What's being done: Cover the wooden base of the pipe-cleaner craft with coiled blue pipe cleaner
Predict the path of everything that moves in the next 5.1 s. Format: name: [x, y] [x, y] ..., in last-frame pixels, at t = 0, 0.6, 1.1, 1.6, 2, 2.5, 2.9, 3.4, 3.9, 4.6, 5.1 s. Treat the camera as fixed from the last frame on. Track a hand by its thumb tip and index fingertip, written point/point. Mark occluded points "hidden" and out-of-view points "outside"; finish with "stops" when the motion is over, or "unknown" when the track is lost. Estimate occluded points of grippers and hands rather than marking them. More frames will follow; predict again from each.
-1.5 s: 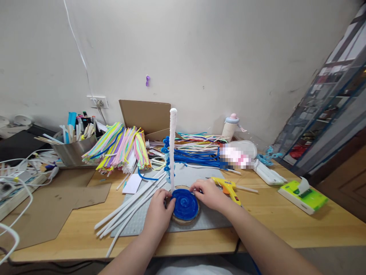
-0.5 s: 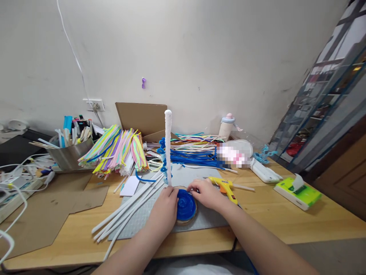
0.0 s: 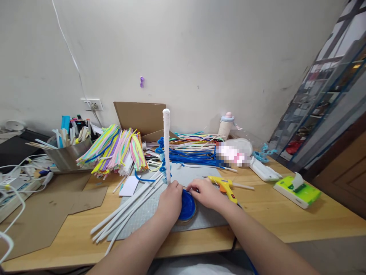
long blue pipe cleaner: [192, 191] [192, 191] [192, 191] [193, 191] [194, 192] [195, 193] [197, 196] stops
left hand: [179, 191]/[182, 194] [179, 190]/[182, 192] [179, 190]/[182, 193] [180, 190]/[182, 193] [180, 191]/[182, 194] [184, 194]/[187, 195] stops
right hand: [191, 191]/[187, 193] [191, 189]/[188, 191] [192, 190]/[189, 192] [193, 191]/[189, 194] [194, 193]/[189, 194] [195, 194]/[191, 195] [199, 197]/[193, 197] [199, 197]/[192, 197] [199, 196]/[192, 197] [196, 194]/[192, 198] [200, 196]/[195, 196]

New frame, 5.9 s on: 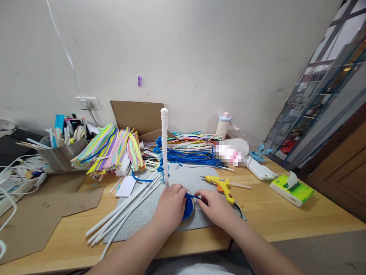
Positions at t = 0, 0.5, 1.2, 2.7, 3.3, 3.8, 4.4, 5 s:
round wooden base with blue coil and white post: [187, 205] [180, 203] [180, 203] [180, 203] [180, 203] [180, 203] [184, 196] [188, 194]
long blue pipe cleaner: [198, 197] [205, 201] [204, 201] [241, 220] [188, 237] [224, 262] stops
left hand: [183, 197]/[188, 196] [160, 219]/[156, 196] [163, 237]/[158, 229] outside/[266, 265] [179, 218]/[182, 230] unknown
right hand: [199, 199]/[194, 197] [203, 203]/[198, 190] [200, 206]/[196, 190] [225, 190]/[220, 179] [222, 217]/[216, 207] [188, 177]/[183, 175] [198, 189]/[192, 184] [203, 197]/[197, 189]

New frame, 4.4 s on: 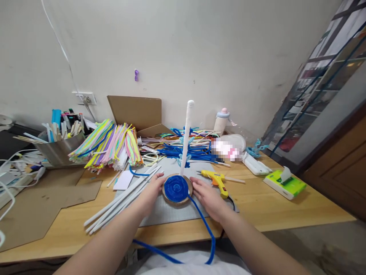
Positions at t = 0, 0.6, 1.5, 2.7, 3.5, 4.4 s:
long blue pipe cleaner: [212, 248] [212, 248] [192, 241] [187, 227] [175, 223] [123, 225]
left hand: [168, 177]/[167, 174] [184, 193]/[186, 194] [187, 254]/[186, 210] [182, 256]/[194, 247] [158, 240]/[163, 242] [174, 207]/[177, 205]
right hand: [192, 182]/[187, 177] [197, 190]/[192, 182] [190, 216]/[182, 217] [191, 196]/[182, 190] [190, 196]/[186, 202] [190, 196]/[186, 198]

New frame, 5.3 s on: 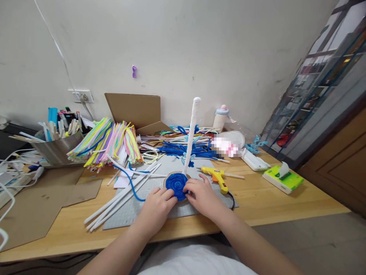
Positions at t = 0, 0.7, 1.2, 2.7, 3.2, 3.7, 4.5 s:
left hand: [174, 202]/[175, 203] [172, 215]/[184, 201] stops

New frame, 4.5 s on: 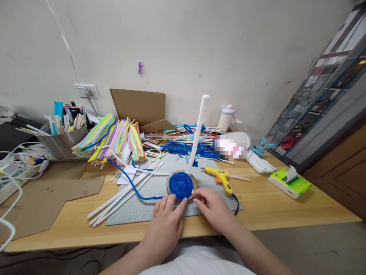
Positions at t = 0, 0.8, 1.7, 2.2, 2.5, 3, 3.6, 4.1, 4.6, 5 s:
right hand: [196, 198]/[193, 198] [195, 195]/[194, 200] [250, 189]/[235, 198] [227, 192]/[229, 201] [235, 190]/[236, 192] [228, 194]/[230, 190] [228, 181]/[231, 194] [196, 186]/[186, 177] [193, 187]/[184, 179] [199, 185]/[193, 183]

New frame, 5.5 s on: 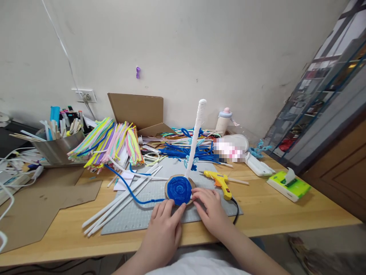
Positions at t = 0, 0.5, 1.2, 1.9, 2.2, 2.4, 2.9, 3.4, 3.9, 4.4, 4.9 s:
long blue pipe cleaner: [141, 202] [141, 203] [141, 202] [140, 202] [141, 200] [141, 201] [139, 204] [140, 207] [145, 212] [159, 215] [158, 215]
left hand: [176, 220]/[187, 205] [176, 220]/[188, 205] [176, 220]/[187, 205] [176, 221]/[187, 205] [176, 221]/[187, 206] [176, 221]/[186, 206] [167, 205]/[171, 191] [175, 209]/[176, 180] [174, 203]/[171, 185] [167, 214]/[168, 208] [139, 227]/[138, 229]
right hand: [197, 203]/[191, 202] [190, 198]/[188, 202] [213, 183]/[212, 191] [199, 206]/[185, 197] [199, 208]/[185, 196] [191, 208]/[179, 203] [186, 217]/[176, 205] [189, 210]/[178, 208] [196, 197]/[187, 203] [201, 196]/[192, 191] [209, 196]/[202, 190]

